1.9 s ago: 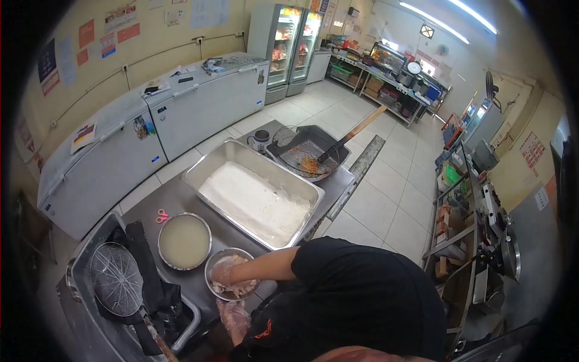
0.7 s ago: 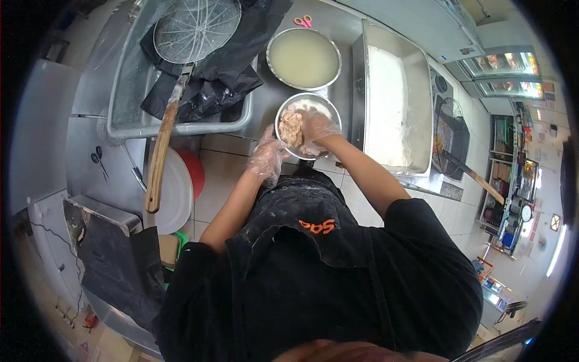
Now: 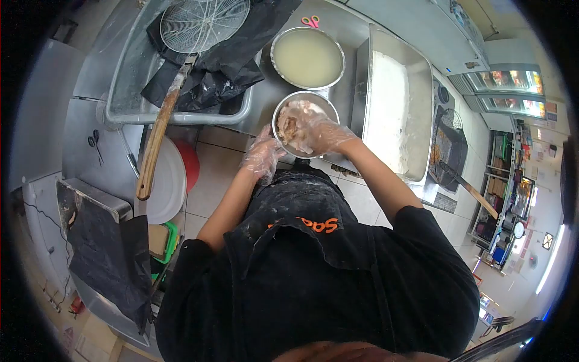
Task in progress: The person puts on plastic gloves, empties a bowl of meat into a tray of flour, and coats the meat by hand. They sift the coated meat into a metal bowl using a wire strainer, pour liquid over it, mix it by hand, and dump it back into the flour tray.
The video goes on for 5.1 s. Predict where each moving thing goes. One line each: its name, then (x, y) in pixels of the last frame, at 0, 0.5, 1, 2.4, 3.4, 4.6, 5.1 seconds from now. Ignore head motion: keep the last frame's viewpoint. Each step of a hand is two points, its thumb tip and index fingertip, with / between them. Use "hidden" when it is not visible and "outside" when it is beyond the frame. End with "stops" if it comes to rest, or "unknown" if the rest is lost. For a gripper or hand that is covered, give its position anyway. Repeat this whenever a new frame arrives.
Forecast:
left hand: (281, 141)/(282, 125) (284, 142)/(283, 125) (283, 142)/(281, 124) (280, 142)/(280, 125) (278, 143)/(275, 127) (290, 143)/(286, 131) (290, 153)/(285, 142)
right hand: (308, 138)/(301, 110) (308, 137)/(304, 112) (313, 123)/(314, 110) (313, 118)/(314, 113) (307, 120)/(308, 114) (319, 129)/(313, 116) (310, 128)/(313, 109)

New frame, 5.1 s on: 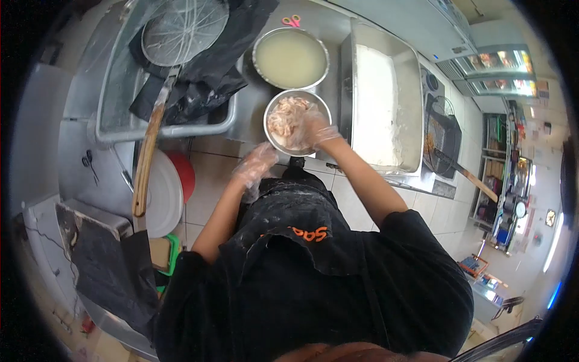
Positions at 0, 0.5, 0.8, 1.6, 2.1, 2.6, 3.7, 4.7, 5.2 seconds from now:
rectangular steel flour tray: (382, 100) (382, 100) (387, 105) (408, 97) (390, 108) (385, 99) stops
raw meat pieces: (289, 120) (277, 114) (275, 113) (271, 110) (278, 113) (289, 132) (293, 132) (290, 132) (287, 130)
left hand: (280, 156)/(275, 145) (357, 108)/(341, 97) (358, 90)/(355, 80) (382, 83)/(383, 73) (359, 87)/(349, 81) (224, 182)/(222, 177) (205, 219)/(205, 218) (208, 205)/(206, 204) (208, 202)/(207, 200)
right hand: (299, 129)/(300, 109) (287, 127)/(287, 111) (272, 126)/(273, 110) (269, 137)/(267, 123) (283, 127)/(281, 113) (303, 117)/(301, 111) (296, 120)/(296, 112) (296, 126)/(298, 113) (298, 144)/(292, 111)

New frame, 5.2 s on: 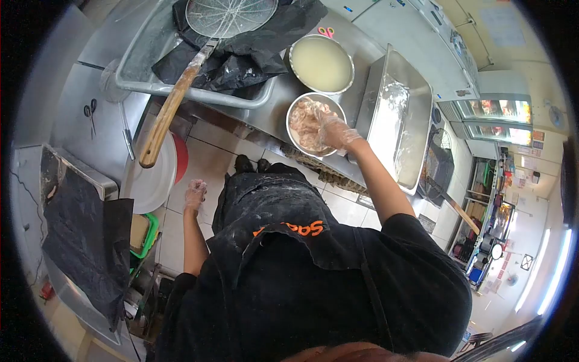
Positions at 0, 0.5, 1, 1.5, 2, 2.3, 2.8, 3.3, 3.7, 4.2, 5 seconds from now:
left hand: (206, 184)/(203, 182) (204, 180)/(202, 180) (206, 178)/(204, 177) (211, 172)/(209, 167) (212, 169)/(210, 166) (216, 163)/(214, 160) (215, 162)/(213, 159) (225, 155)/(221, 151) (230, 153)/(226, 149) (263, 145)/(258, 137) (305, 140)/(296, 117)
right hand: (316, 141)/(316, 110) (316, 126)/(315, 116) (323, 131)/(320, 111) (306, 124)/(310, 115) (327, 131)/(318, 118) (305, 129)/(310, 120) (316, 117)/(317, 119) (313, 137)/(311, 121) (317, 120)/(318, 119) (320, 139)/(312, 118) (320, 134)/(322, 130)

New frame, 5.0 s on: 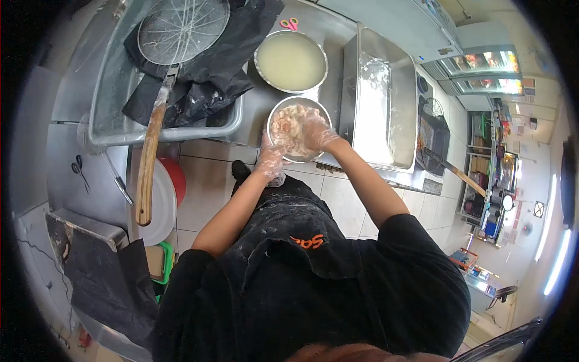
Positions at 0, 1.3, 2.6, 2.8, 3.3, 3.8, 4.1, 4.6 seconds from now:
small steel mixing bowl: (299, 129) (300, 128) (313, 129) (347, 120) (389, 106) (393, 110) (397, 121) (399, 119)
raw meat pieces: (293, 129) (292, 123) (313, 130) (371, 124) (410, 111) (412, 115) (396, 131) (393, 137)
left hand: (290, 148)/(275, 126) (290, 148)/(275, 123) (298, 148)/(288, 117) (338, 138)/(323, 107) (384, 114)/(372, 90) (383, 104)/(395, 87) (388, 115)/(409, 111) (385, 118)/(410, 118)
right hand: (304, 135)/(305, 130) (294, 140)/(292, 128) (319, 126)/(320, 126) (359, 118)/(357, 112) (390, 122)/(384, 114) (400, 123)/(396, 116) (381, 123)/(378, 113) (383, 125)/(380, 121)

